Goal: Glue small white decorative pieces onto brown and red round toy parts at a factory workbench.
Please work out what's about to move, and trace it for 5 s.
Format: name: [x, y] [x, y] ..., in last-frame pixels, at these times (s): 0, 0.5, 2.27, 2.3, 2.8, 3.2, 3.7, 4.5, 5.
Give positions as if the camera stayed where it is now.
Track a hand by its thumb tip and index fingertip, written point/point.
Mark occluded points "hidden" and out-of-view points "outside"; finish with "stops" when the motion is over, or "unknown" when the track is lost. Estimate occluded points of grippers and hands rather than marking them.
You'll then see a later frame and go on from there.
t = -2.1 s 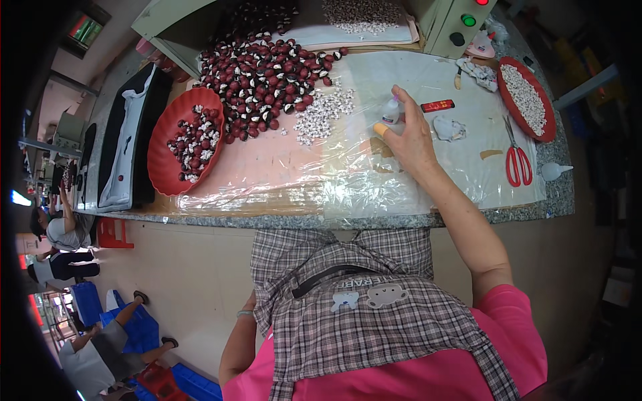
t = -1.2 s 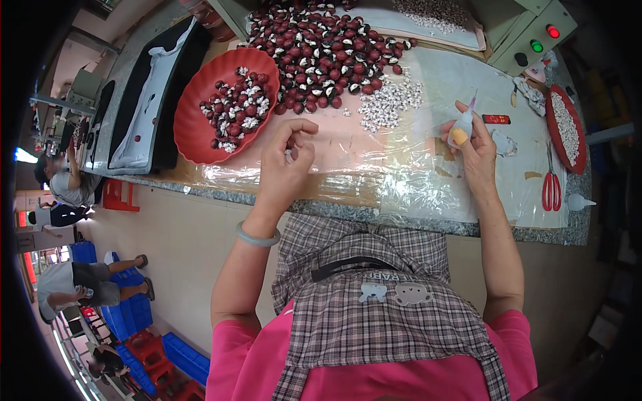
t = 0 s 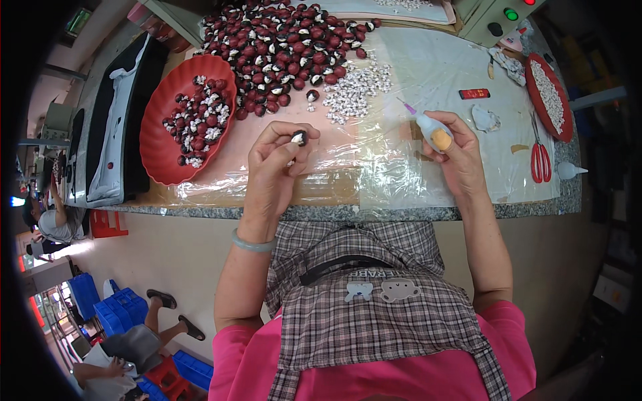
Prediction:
small glue bottle with blue label: [433, 132] [432, 143] [415, 174] [416, 173] [415, 132] [388, 121] [382, 126] [382, 158] [377, 173]
nozzle cap with purple needle tip: [415, 113] [406, 143] [378, 175] [378, 174] [401, 113] [368, 115] [363, 120] [364, 142] [361, 161]
red-brown round toy part with white patch: [299, 138] [313, 148] [349, 174] [349, 174] [318, 165] [322, 166] [323, 165] [337, 171] [336, 176]
left hand: [299, 144]/[300, 132] [310, 156]/[317, 136] [347, 179]/[352, 163] [346, 179]/[352, 163] [314, 169]/[320, 153] [318, 170]/[324, 154] [319, 168]/[325, 152] [337, 179]/[343, 160] [336, 182]/[340, 164]
right hand: [436, 133]/[426, 116] [434, 147]/[427, 123] [406, 176]/[414, 137] [407, 174]/[415, 137] [395, 139]/[397, 114] [378, 126]/[376, 111] [371, 135]/[373, 119] [354, 169]/[351, 164] [349, 178]/[349, 173]

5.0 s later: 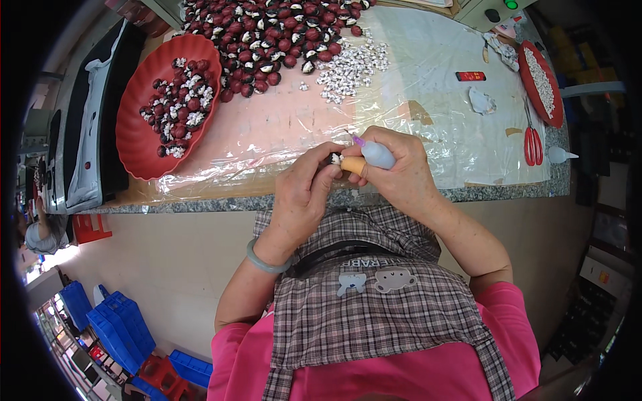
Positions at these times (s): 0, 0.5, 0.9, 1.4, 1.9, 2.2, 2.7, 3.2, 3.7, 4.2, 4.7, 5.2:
small glue bottle with blue label: [377, 154] [415, 134] [419, 142] [420, 145] [433, 130] [433, 146] [426, 152] [422, 155] [436, 120] [428, 83] [430, 81] [410, 63]
nozzle cap with purple needle tip: [360, 142] [410, 115] [413, 127] [407, 128] [393, 137] [388, 150] [382, 154] [380, 155] [409, 101] [436, 56] [439, 52] [395, 52]
red-brown round toy part with white patch: [333, 159] [213, 121] hidden hidden hidden hidden hidden hidden hidden hidden hidden hidden
red-brown round toy part with white patch: hidden hidden [271, 76] [307, 68] [338, 144] [345, 154] [348, 156] [347, 156] [324, 152] [329, 149] [331, 148] [334, 148]
small white decorative piece: [336, 158] [219, 117] hidden hidden hidden hidden hidden hidden hidden hidden hidden hidden
left hand: [333, 166]/[336, 146] [218, 126]/[213, 112] [259, 87]/[268, 73] [310, 75]/[309, 62] [337, 151]/[336, 125] [341, 161]/[343, 138] [344, 162]/[346, 141] [345, 162]/[347, 142] [323, 158]/[328, 137] [327, 155]/[334, 137] stops
right hand: [347, 160]/[348, 155] [383, 140]/[377, 130] [389, 147]/[384, 137] [399, 146]/[400, 126] [424, 135]/[426, 109] [427, 154]/[430, 117] [414, 159]/[422, 125] [406, 165]/[419, 129] [430, 127]/[430, 106] [426, 71]/[406, 63] [457, 59]/[406, 56] [397, 68]/[396, 59]

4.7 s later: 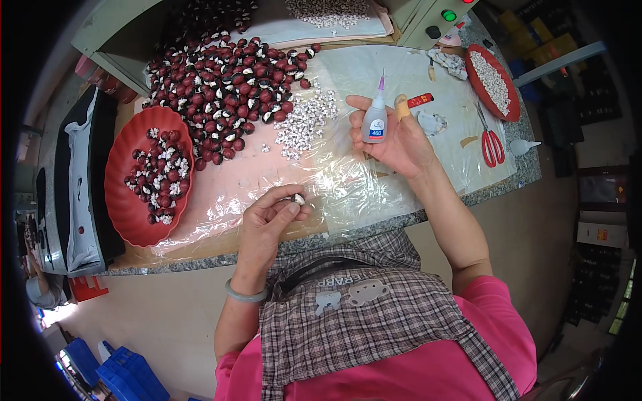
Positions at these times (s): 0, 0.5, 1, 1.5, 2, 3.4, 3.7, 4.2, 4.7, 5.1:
small glue bottle with blue label: [375, 123] [358, 103] [354, 113] [368, 152] [357, 180] [339, 193] [322, 190] [325, 202] [345, 253] [345, 225]
nozzle cap with purple needle tip: [380, 93] [343, 95] [336, 110] [358, 133] [347, 164] [346, 175] [347, 174] [352, 185] [361, 217] [362, 199]
red-brown round toy part with white patch: [298, 199] [300, 199] [300, 199] [306, 196] [314, 201] hidden hidden hidden hidden hidden
small white decorative piece: hidden hidden hidden [334, 173] [321, 197] hidden hidden hidden hidden hidden
left hand: [297, 206]/[301, 189] [298, 205]/[302, 188] [298, 205]/[302, 187] [304, 203]/[304, 184] [312, 210]/[310, 190] [345, 209]/[342, 175] [327, 195]/[323, 173] [328, 203]/[323, 186] [334, 239]/[358, 225] [344, 225]/[351, 214]
right hand: [397, 97]/[351, 103] [347, 110]/[345, 101] [351, 119]/[348, 108] [341, 171]/[339, 165] [331, 197]/[327, 191] [344, 197]/[319, 173] [333, 193]/[346, 191] [330, 190]/[347, 198] [342, 234]/[366, 218] [352, 220]/[362, 202]

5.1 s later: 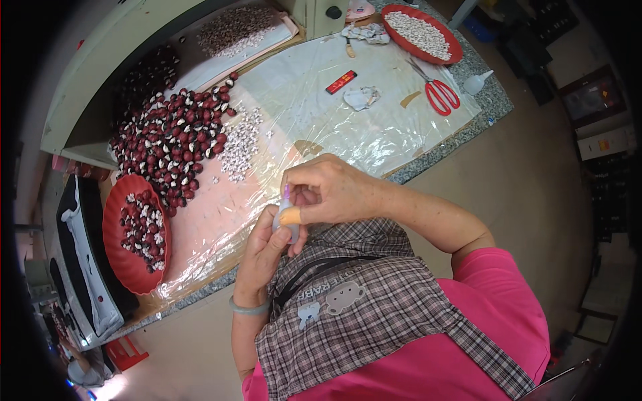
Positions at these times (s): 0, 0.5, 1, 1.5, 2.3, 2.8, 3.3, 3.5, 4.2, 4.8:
small glue bottle with blue label: [286, 225] [286, 217] [287, 215] [301, 209] [325, 177] [333, 159] stops
nozzle cap with purple needle tip: [286, 196] [290, 192] [289, 192] [317, 161] [373, 124] stops
larger translucent glue refill bottle: [473, 84] [473, 84] [473, 84] [473, 84] [473, 84] [473, 84] [473, 84] [472, 82] [416, 166] [387, 199]
white conical bottle cap: [487, 74] [487, 74] [487, 74] [487, 74] [487, 74] [487, 74] [487, 74] [484, 72] [423, 141] [366, 163]
left hand: [284, 226]/[296, 214] [291, 216]/[298, 210] [295, 215]/[300, 209] [305, 215]/[315, 203] [329, 187]/[325, 168] [336, 169]/[331, 151] [313, 184]/[301, 149] [281, 189]/[269, 159] [422, 170]/[408, 119] [357, 160]/[354, 146]
right hand: [289, 219]/[297, 199] [297, 214]/[293, 196] [304, 208]/[284, 190] [324, 180]/[308, 165] [377, 131]/[370, 116] [415, 142]/[409, 131] [473, 100]/[490, 92] [468, 85]/[487, 80] [421, 179]/[415, 148] [398, 206]/[384, 181]

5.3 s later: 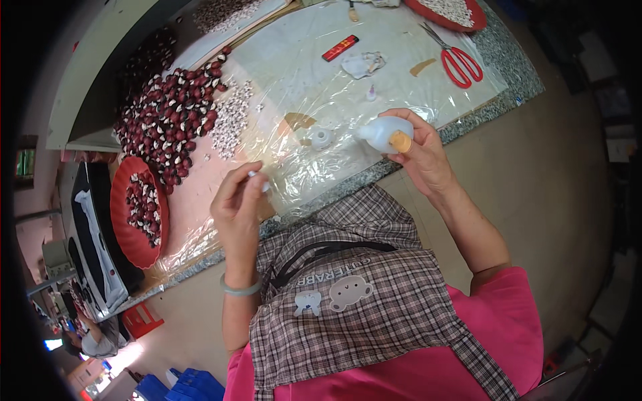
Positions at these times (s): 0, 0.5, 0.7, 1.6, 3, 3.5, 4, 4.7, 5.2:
small glue bottle with blue label: [320, 138] [320, 138] [325, 139] [332, 163] [342, 167] [342, 163] [341, 159] [338, 158] [303, 128]
larger translucent glue refill bottle: [389, 134] [379, 123] [378, 119] [382, 122] [384, 131] [381, 129] [378, 127] [383, 119] [399, 110]
white conical bottle cap: [259, 181] hidden hidden [273, 164] [273, 164] hidden hidden hidden hidden
left hand: [256, 176]/[256, 165] [321, 158]/[312, 120] [332, 153]/[326, 126] [343, 174]/[338, 153] [350, 177]/[344, 154] unknown
right hand: [398, 137]/[381, 115] [391, 123]/[377, 103] [393, 113]/[375, 95] [397, 110]/[380, 88] [396, 123]/[388, 88] [394, 123]/[385, 87] [391, 119]/[382, 85] [396, 110]/[385, 85] [420, 101]/[397, 86]

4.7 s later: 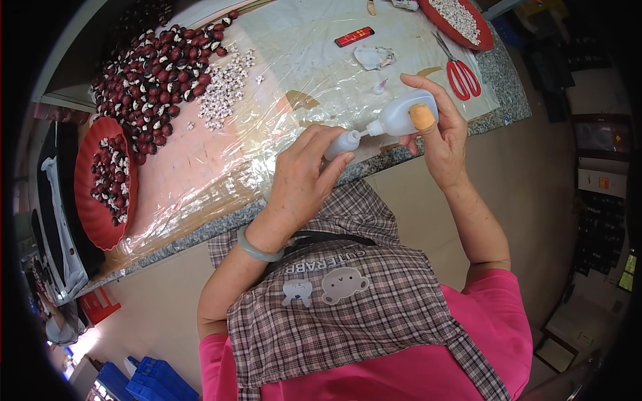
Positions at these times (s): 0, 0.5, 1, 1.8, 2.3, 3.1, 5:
small glue bottle with blue label: [341, 144] [305, 108] [328, 100] [332, 103] [281, 93] [257, 121] hidden
larger translucent glue refill bottle: [407, 113] [409, 109] [438, 121] [482, 69] [493, 69] stops
left hand: [349, 156]/[344, 134] [314, 117]/[305, 101] [335, 110]/[327, 92] [336, 111]/[333, 91] [290, 102]/[281, 85] [266, 127]/[256, 112] unknown
right hand: [413, 107]/[403, 81] [429, 104]/[407, 85] [438, 133]/[436, 102] [480, 73]/[491, 72] [429, 100]/[424, 86] [318, 136]/[312, 128] [508, 64]/[509, 61]

